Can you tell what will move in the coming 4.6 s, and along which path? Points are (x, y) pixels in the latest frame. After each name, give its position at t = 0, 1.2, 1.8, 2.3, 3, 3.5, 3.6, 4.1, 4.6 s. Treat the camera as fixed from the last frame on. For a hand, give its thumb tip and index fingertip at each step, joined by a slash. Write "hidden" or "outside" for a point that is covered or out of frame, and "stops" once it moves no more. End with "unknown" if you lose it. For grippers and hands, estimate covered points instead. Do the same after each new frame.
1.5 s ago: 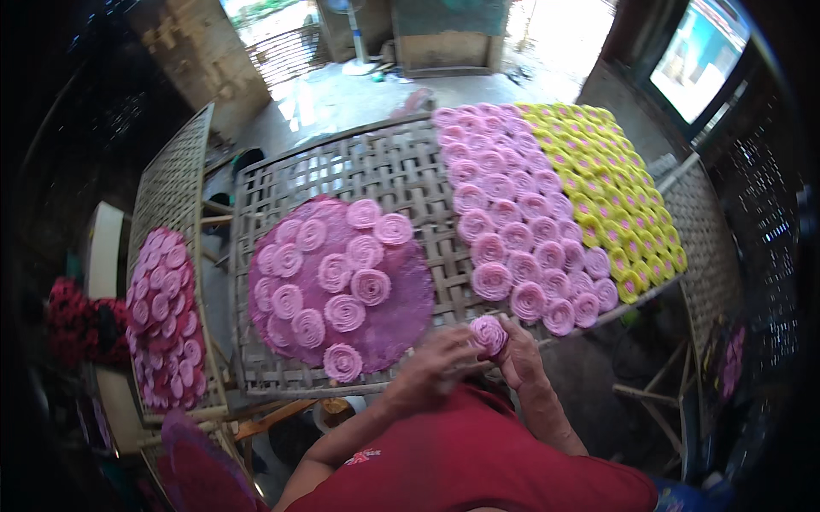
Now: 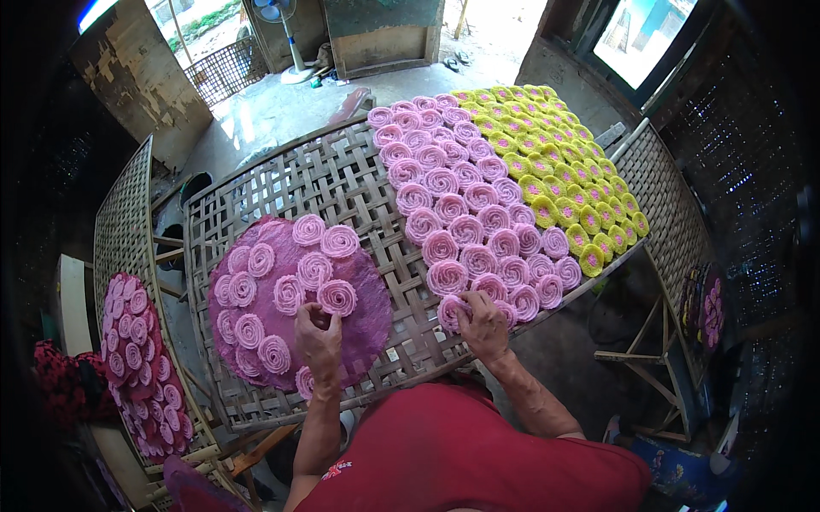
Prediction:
pink rose cracker: (337, 297) (472, 333) (469, 335) (469, 335) (469, 335) hidden hidden hidden hidden
pink rose cracker: (290, 294) (284, 286) (347, 321) (385, 321) (360, 133) (355, 124) stops
pink rose cracker: (314, 270) (314, 270) (314, 270) (333, 305) (318, 320) (302, 251) (314, 205) (331, 139) (330, 134)
pink rose cracker: (309, 230) (309, 230) (309, 230) (309, 230) (309, 230) (309, 230) (309, 230) (315, 234) (313, 211)
left hand: (337, 314)/(319, 310) (283, 295)/(272, 276) (346, 323)/(332, 299) (343, 319)/(330, 298) (327, 339)/(316, 328) (322, 265)/(309, 255) (342, 234)/(323, 218) (316, 242)/(302, 233) (320, 214)/(308, 212)
right hand: (459, 310)/(462, 296) (482, 333)/(492, 319) (363, 311)/(360, 316) (384, 314)/(384, 316) (361, 130)/(358, 129) (345, 154)/(351, 162) (339, 179)/(341, 204) (334, 139)/(331, 139) (326, 174)/(331, 189)

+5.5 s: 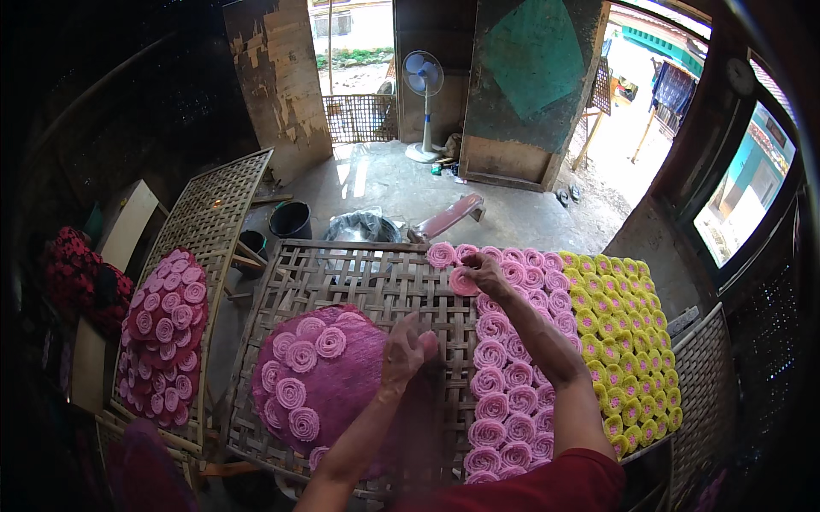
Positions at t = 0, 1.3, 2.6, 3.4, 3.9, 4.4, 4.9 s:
pink rose cracker: (427, 346) (439, 276) stops
pink rose cracker: (331, 342) (338, 344) (462, 299) stops
pink rose cracker: (301, 356) (301, 356) (308, 351) (440, 295) stops
pink rose cracker: (291, 393) (291, 393) (291, 393) (295, 397) (369, 407) (463, 320) (465, 323)
pink rose cracker: (304, 424) (304, 424) (304, 424) (304, 424) (304, 424) (328, 411) (405, 400)
left hand: (423, 338)/(413, 314) (338, 342)/(325, 325) (316, 355)/(304, 348) (290, 404)/(283, 380) (362, 421)/(357, 395) (324, 416)/(314, 390) (397, 440)/(393, 412)
right hand: (462, 271)/(462, 262) (424, 326)/(430, 309) (460, 297)/(460, 288) (443, 294)/(446, 282) (386, 385)/(383, 397) (466, 315)/(465, 302) (407, 380)/(401, 392)

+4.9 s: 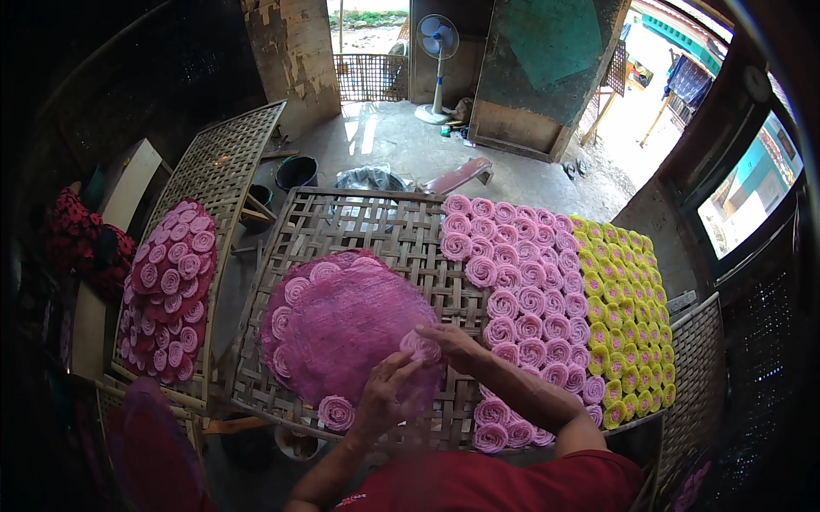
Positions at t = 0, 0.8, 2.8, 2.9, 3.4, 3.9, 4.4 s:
woven bamboo drying tray: (461, 307) (461, 307) (475, 313) (479, 310) (474, 305) (456, 320) (452, 327)
round purple mesh mat: (359, 338) (367, 345) (234, 302) (224, 309) (195, 412) stops
pink rose cracker: (420, 346) (455, 270) hidden hidden hidden hidden hidden
left hand: (409, 388)/(408, 358) (353, 417)/(345, 408) (185, 399)/(183, 395) (176, 409)/(174, 406) (247, 451)/(228, 441) (308, 370)/(308, 361) (293, 389)/(291, 376)
right hand: (421, 326)/(415, 339) (403, 384)/(403, 385) (523, 385)/(528, 389) (519, 379)/(525, 384) (530, 381)/(533, 384) (540, 384)/(543, 386) (486, 427)/(497, 426)

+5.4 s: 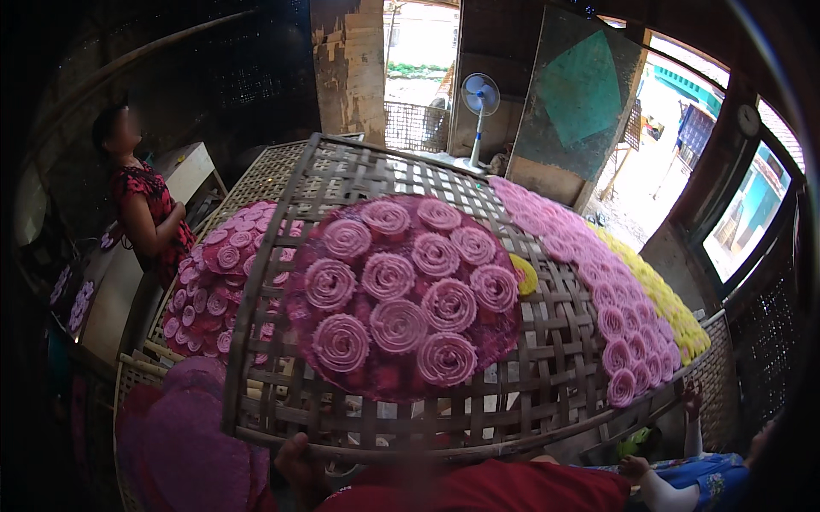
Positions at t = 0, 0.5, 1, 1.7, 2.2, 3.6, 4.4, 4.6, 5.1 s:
woven bamboo drying tray: (545, 288) (543, 233) (546, 214) (557, 248) (540, 272) (545, 323) (554, 314) stops
yellow flower cracker: (520, 274) (520, 274) (520, 274) (520, 274) (520, 274) (520, 274) (534, 275) (527, 288) (565, 306)
left hand: (297, 440)/(295, 405) (322, 461)/(305, 428) (321, 451)/(310, 418) (330, 438)/(307, 426) (335, 407)/(322, 393) (301, 398)/(309, 392) (330, 405)/(342, 407) (331, 408)/(341, 408) (360, 426)/(362, 440)
right hand: (608, 462)/(606, 459) (615, 436)/(619, 435) (576, 352)/(578, 354) (551, 345)/(554, 347) (552, 355)/(555, 356) (549, 429)/(542, 432) (531, 308)/(541, 290) (522, 296)/(540, 278) (555, 309)/(562, 295)

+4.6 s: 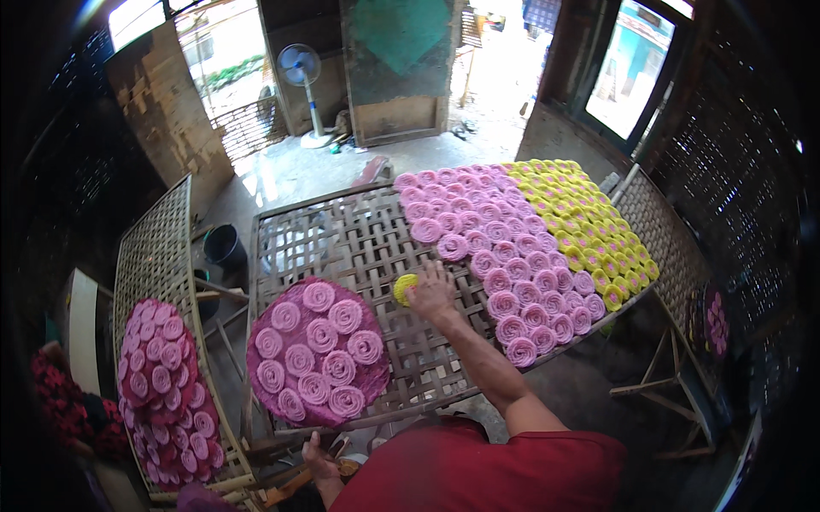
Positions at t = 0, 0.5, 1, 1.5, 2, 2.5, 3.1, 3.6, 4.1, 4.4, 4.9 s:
yellow flower cracker: (409, 289) (444, 301) (471, 277) (462, 267) stops
pink rose cracker: (365, 346) (365, 346) (365, 346) (368, 346) (368, 345) (429, 326) (469, 292) stops
pink rose cracker: (346, 315) (346, 315) (346, 315) (346, 315) (346, 315) (348, 316) (410, 325) (433, 343) (475, 317) stops
pink rose cracker: (322, 335) (322, 335) (322, 335) (322, 335) hidden hidden hidden hidden (381, 345) (447, 358) (482, 340)
left hand: (312, 433)/(318, 429) (338, 437)/(345, 444) (346, 350)/(332, 336) (357, 348)/(355, 324) (350, 326)/(346, 306) (351, 317)/(343, 310) (403, 325)/(401, 314) (392, 336)/(387, 318) (383, 341)/(376, 334) (404, 374)/(401, 350) (335, 365)/(330, 358)
right hand: (410, 286)/(421, 266) (439, 297)/(443, 280) (474, 273)/(474, 263) (474, 284)/(477, 270) (379, 346)/(382, 327) (436, 321)/(441, 314) (421, 325)/(416, 314) (439, 339)/(438, 331) (468, 322)/(478, 310) (452, 349)/(448, 349) (495, 331)/(502, 321)

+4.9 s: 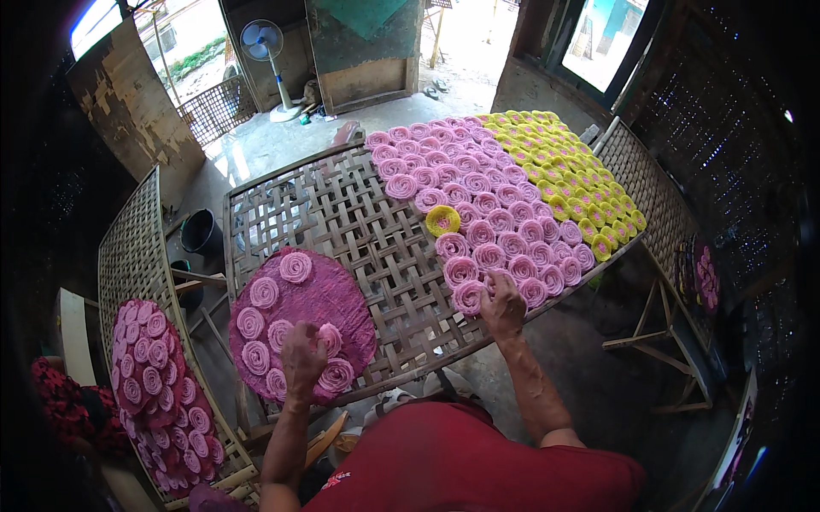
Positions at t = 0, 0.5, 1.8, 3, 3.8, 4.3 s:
pink rose cracker: (328, 339) (456, 335) hidden hidden hidden hidden
pink rose cracker: (296, 266) (296, 266) (364, 184) (357, 149) stops
pink rose cracker: (264, 292) (264, 292) (265, 295) (361, 170) (363, 163) (363, 163)
pink rose cracker: (250, 323) (250, 323) hidden (251, 330) (267, 292) (359, 196)
left hand: (320, 339)/(314, 332) (378, 345)/(369, 317) (269, 307)/(251, 301) (253, 339)/(240, 335) (275, 299)/(248, 284) (289, 353)/(277, 336)
right hand: (483, 287)/(489, 276) (454, 331)/(455, 327) (367, 186)/(362, 181) (365, 167)/(364, 160) (318, 275)/(319, 279) (364, 202)/(362, 193)

